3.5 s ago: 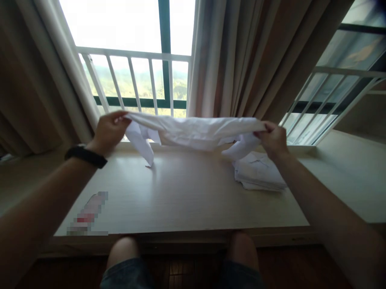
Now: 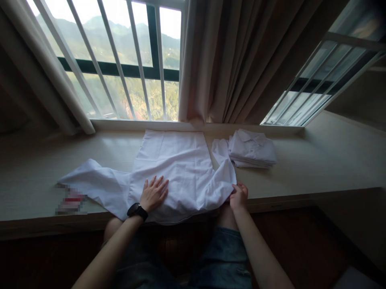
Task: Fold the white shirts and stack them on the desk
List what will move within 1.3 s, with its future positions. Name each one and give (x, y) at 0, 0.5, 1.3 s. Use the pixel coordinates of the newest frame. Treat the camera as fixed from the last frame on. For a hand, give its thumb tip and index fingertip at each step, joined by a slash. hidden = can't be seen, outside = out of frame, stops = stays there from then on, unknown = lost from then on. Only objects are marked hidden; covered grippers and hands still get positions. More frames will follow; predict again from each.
right hand: (232, 185)/(235, 180) (231, 184)/(225, 184) (268, 189)/(262, 183)

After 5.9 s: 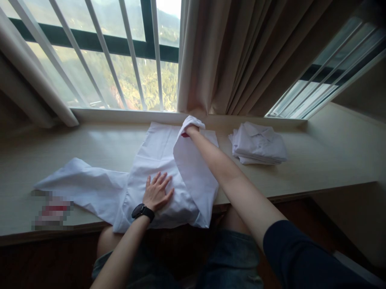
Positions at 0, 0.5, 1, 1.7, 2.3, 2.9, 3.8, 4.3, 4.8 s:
white long-sleeved shirt: (172, 173) (172, 171) (171, 170) (176, 173) (174, 177) (180, 173) (181, 168) stops
left hand: (173, 189)/(172, 177) (173, 188)/(172, 177) (172, 189)/(173, 177) (174, 189)/(174, 182) (210, 222)/(211, 214) (185, 153)/(181, 148) (177, 138)/(177, 129) (175, 132)/(171, 126) unknown

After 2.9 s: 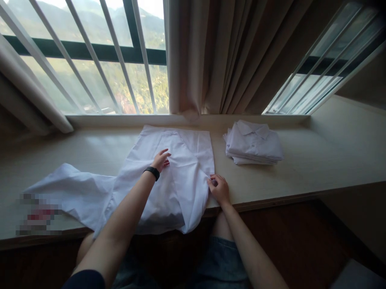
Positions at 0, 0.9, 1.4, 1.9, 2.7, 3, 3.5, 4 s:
left hand: (172, 156)/(170, 150) (166, 140)/(167, 132) (165, 135)/(162, 129) unknown
right hand: (209, 180)/(210, 181) (208, 177)/(208, 177) (207, 178)/(208, 176) (207, 177)/(208, 173) (209, 180)/(209, 179) (206, 182)/(207, 175) (206, 181)/(204, 172) (186, 172)/(185, 163)

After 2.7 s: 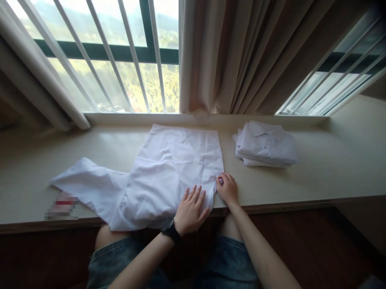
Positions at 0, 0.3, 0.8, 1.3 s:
white long-sleeved shirt: (175, 173) (175, 174) (173, 177) (177, 181)
left hand: (206, 208)/(206, 190) (129, 205)/(118, 196) (103, 216)/(91, 220) (105, 219)/(96, 203)
right hand: (218, 179)/(218, 178) (215, 181)/(216, 174) (215, 180)/(213, 171) (196, 170)/(194, 161)

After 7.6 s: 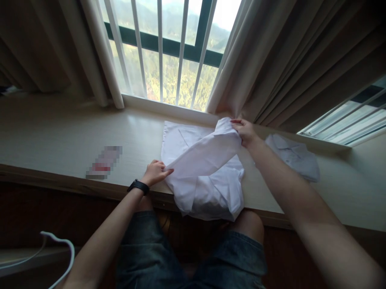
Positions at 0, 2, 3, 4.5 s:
white long-sleeved shirt: (202, 170) (199, 165) (203, 178) (200, 184)
left hand: (173, 170)/(164, 175) (184, 190)/(187, 177) (189, 204)/(185, 201) (178, 213)/(177, 203)

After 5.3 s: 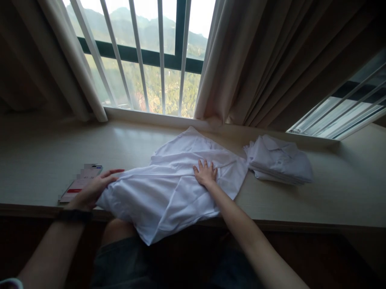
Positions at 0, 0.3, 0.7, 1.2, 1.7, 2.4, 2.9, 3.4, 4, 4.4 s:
white long-sleeved shirt: (180, 183) (179, 183) (188, 180) (188, 183) (189, 181) (187, 183) (186, 180) (185, 182) (189, 179) (189, 179)
right hand: (194, 167)/(200, 161) (196, 175)/(197, 167) (201, 176)/(206, 168) (219, 179)/(217, 171) (215, 181)/(214, 172) (177, 141)/(178, 139) (173, 147)/(172, 142) (220, 176)/(218, 168) (238, 196)/(234, 185) (269, 241)/(255, 218)

